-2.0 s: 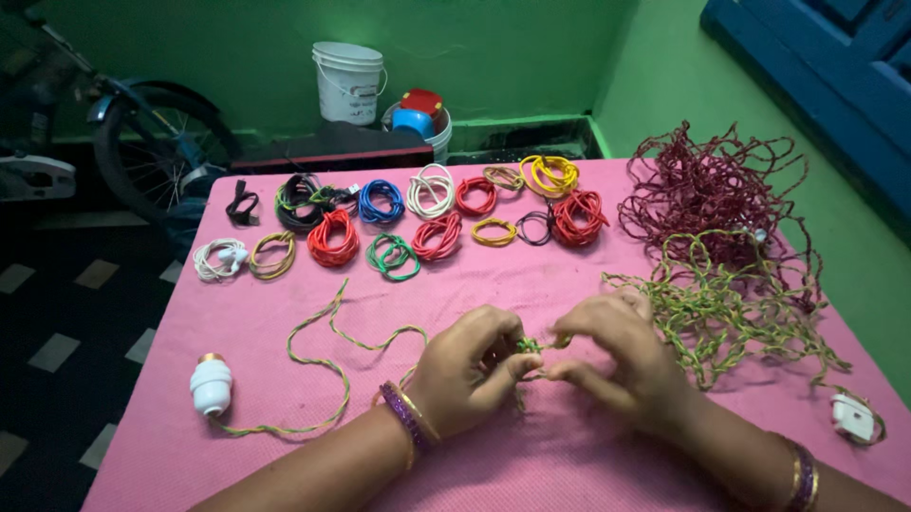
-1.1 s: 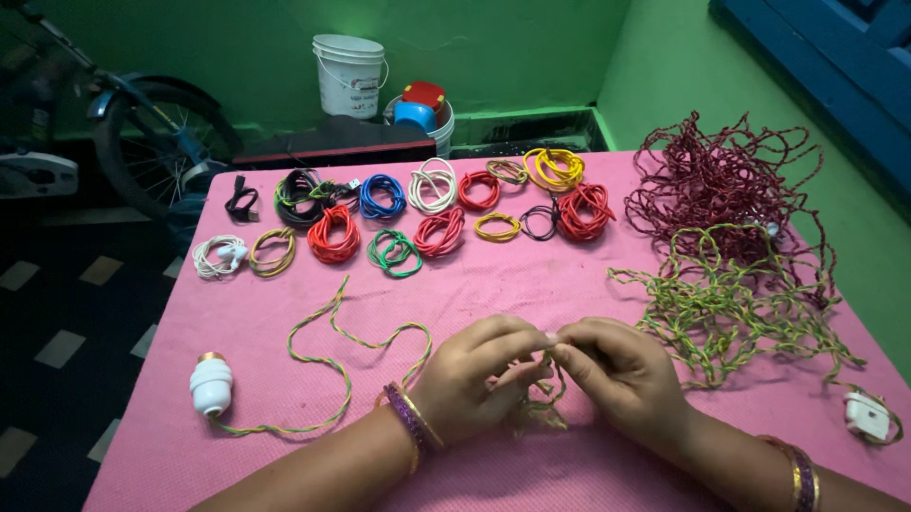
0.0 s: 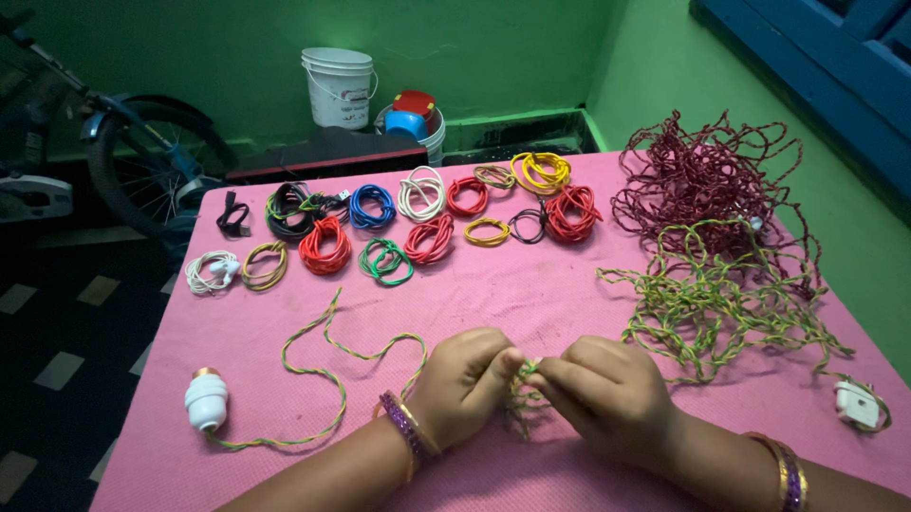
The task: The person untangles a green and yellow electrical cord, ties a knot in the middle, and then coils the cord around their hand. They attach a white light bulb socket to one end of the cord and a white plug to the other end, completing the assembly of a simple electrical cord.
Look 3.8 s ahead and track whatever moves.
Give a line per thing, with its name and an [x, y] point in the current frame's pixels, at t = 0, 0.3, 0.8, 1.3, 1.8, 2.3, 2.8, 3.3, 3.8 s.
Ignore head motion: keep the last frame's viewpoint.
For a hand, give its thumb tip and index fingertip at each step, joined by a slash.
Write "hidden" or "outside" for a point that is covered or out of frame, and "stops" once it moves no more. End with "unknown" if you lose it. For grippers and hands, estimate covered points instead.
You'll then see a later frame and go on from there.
green and yellow twisted electrical cord with socket and plug: [527, 371] [534, 366] [528, 369] [534, 348] [520, 357] [531, 344] [598, 320] [660, 304] [652, 258]
left hand: [523, 353]/[510, 369] [527, 380]/[537, 347] [521, 346]/[516, 341] [519, 348]/[521, 328] [513, 345]/[495, 304] [529, 374]/[531, 343] [516, 344]/[529, 331] [485, 287]/[462, 280] [344, 229]/[327, 223]
right hand: [537, 387]/[546, 371] [551, 365]/[541, 363] [535, 376]/[537, 360] [543, 364]/[545, 348] [542, 371]/[539, 346] [552, 352]/[550, 337] [643, 307]/[646, 316] [691, 305]/[720, 329] [682, 269]/[666, 272]

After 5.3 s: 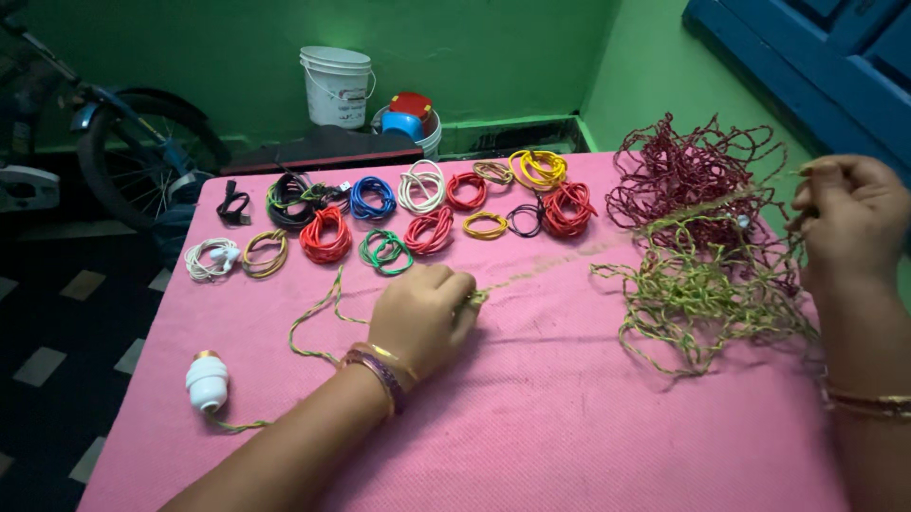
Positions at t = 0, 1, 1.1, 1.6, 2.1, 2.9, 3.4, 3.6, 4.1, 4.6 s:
green and yellow twisted electrical cord with socket and plug: [569, 257] [551, 288] [589, 269] [673, 223] [618, 263] [531, 320] [538, 314] [540, 320] [539, 312] [537, 321]
left hand: [476, 299]/[466, 294] [511, 324]/[505, 287] [503, 320]/[502, 298] [484, 303]/[488, 293] [505, 318]/[480, 255] [516, 329]/[522, 305] [523, 330]/[516, 310] [503, 311]/[499, 305] [522, 327]/[508, 311] [512, 330]/[526, 300]
right hand: [818, 164]/[807, 175] [618, 286]/[600, 276] [656, 254]/[646, 243] [770, 189]/[764, 194] [676, 233]/[667, 221] [550, 337]/[543, 311] [564, 327]/[565, 303] [564, 332]/[567, 311] [565, 332]/[569, 311] [565, 329]/[569, 303]

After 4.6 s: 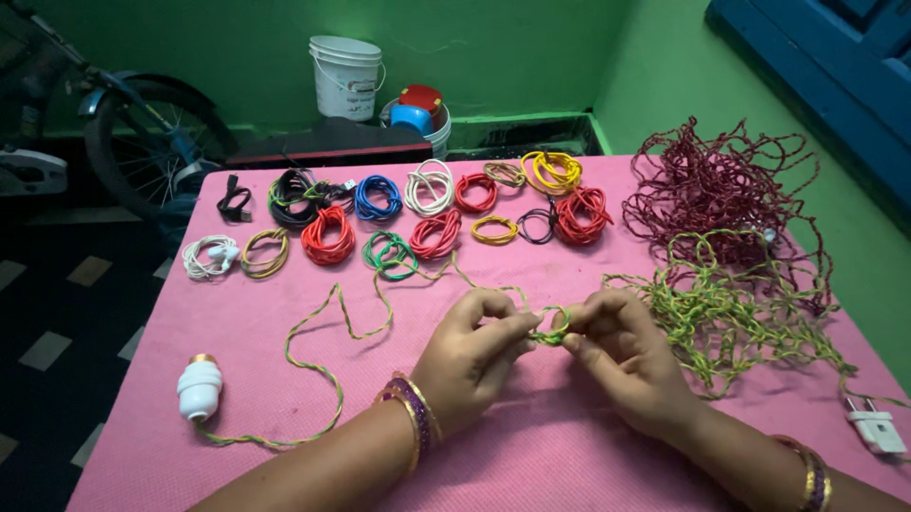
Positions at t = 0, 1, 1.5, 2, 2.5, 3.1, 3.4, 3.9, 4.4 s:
left hand: [523, 347]/[539, 316] [522, 341]/[521, 327] [531, 346]/[532, 335] [533, 359]/[532, 337] [519, 342]/[529, 323] [531, 353]/[540, 304] [531, 352]/[543, 324] [525, 351]/[531, 328] [521, 337]/[530, 322]
right hand: [578, 346]/[583, 319] [567, 356]/[555, 332] [556, 375]/[555, 352] [561, 353]/[569, 350] [571, 339]/[570, 327] [579, 342]/[562, 333] [570, 354]/[554, 335] [565, 356]/[555, 341] [576, 340]/[563, 330]

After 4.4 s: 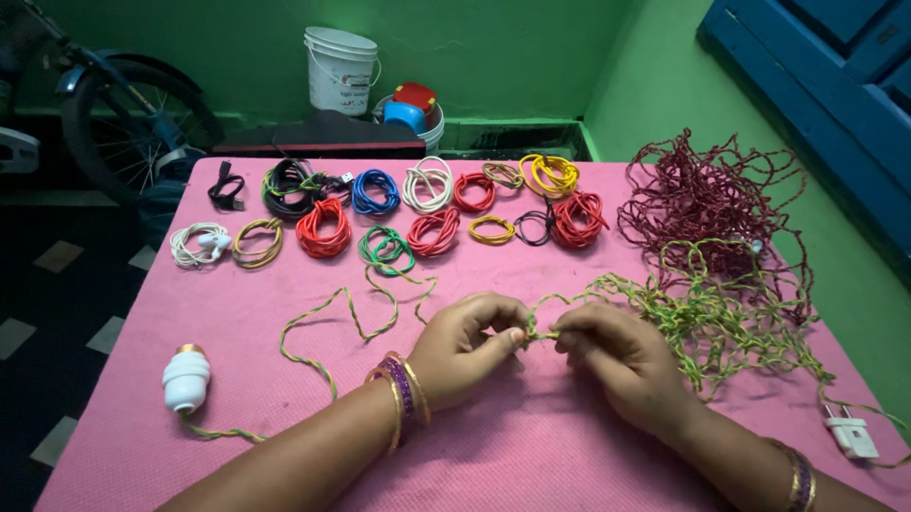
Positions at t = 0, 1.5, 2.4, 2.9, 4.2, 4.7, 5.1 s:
green and yellow twisted electrical cord with socket and plug: [532, 334] [537, 345] [537, 339] [533, 338] [544, 331] [536, 326] [543, 350]
right hand: [570, 342]/[559, 333] [544, 372]/[552, 324] [553, 353]/[547, 323] [554, 341]/[556, 333] [559, 340]/[570, 300] [565, 336]/[580, 301] [547, 371]/[558, 334]

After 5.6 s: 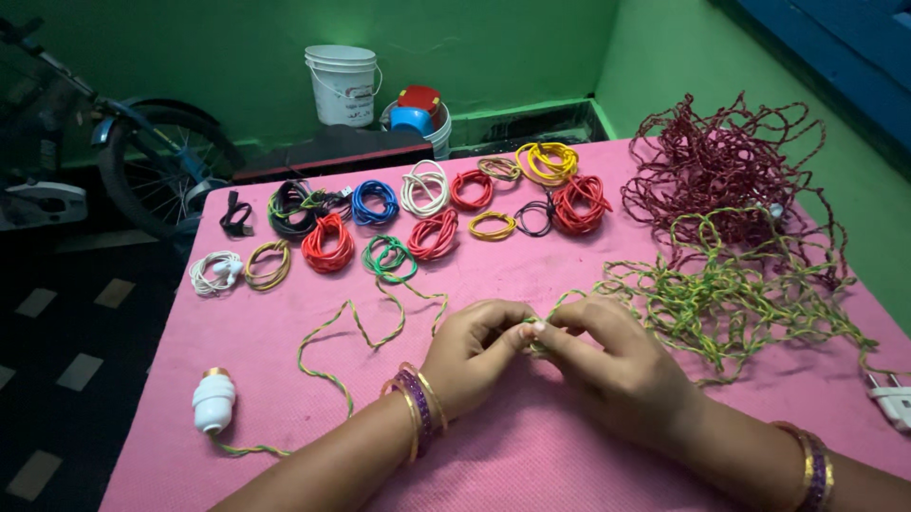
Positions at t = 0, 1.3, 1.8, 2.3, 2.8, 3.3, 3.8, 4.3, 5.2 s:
green and yellow twisted electrical cord with socket and plug: [535, 336] [568, 330] [559, 306] [545, 332] [544, 337] [535, 338] [540, 354] [522, 340] [549, 358]
left hand: [526, 332]/[533, 321] [537, 349]/[537, 335] [528, 332]/[532, 323] [529, 342]/[535, 328] [527, 338]/[532, 321] [521, 346]/[524, 321] [535, 360]/[529, 338] [478, 307]/[474, 298] [527, 350]/[532, 335]
right hand: [555, 362]/[536, 329] [615, 307]/[605, 304] [612, 296]/[605, 284] [570, 350]/[552, 320] [559, 352]/[542, 334] [553, 357]/[552, 348] [560, 373]/[550, 345] [559, 380]/[558, 368] [562, 370]/[555, 355]

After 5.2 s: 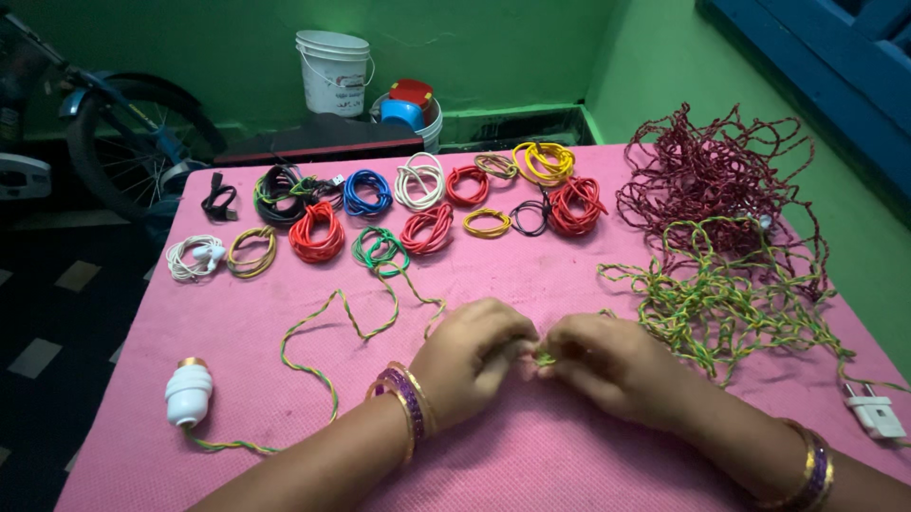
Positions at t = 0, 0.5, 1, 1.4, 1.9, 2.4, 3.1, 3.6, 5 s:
green and yellow twisted electrical cord with socket and plug: [544, 358] [514, 312] [527, 307] [545, 280] [537, 304] [539, 314] [548, 334] [541, 343] [527, 328]
left hand: [522, 349]/[528, 334] [465, 288]/[467, 285] [494, 304]/[494, 292] [497, 301]/[500, 298] [519, 323]/[512, 314] [528, 338]/[525, 315] [517, 343]/[529, 325] [514, 367]/[528, 350] [512, 314]/[500, 326]
right hand: [556, 371]/[549, 355] [564, 338]/[552, 320] [618, 292]/[609, 279] [645, 273]/[662, 219] [722, 248]/[703, 224] [586, 318]/[582, 289] [569, 345]/[555, 323] [561, 338]/[547, 322] [554, 343]/[544, 330]

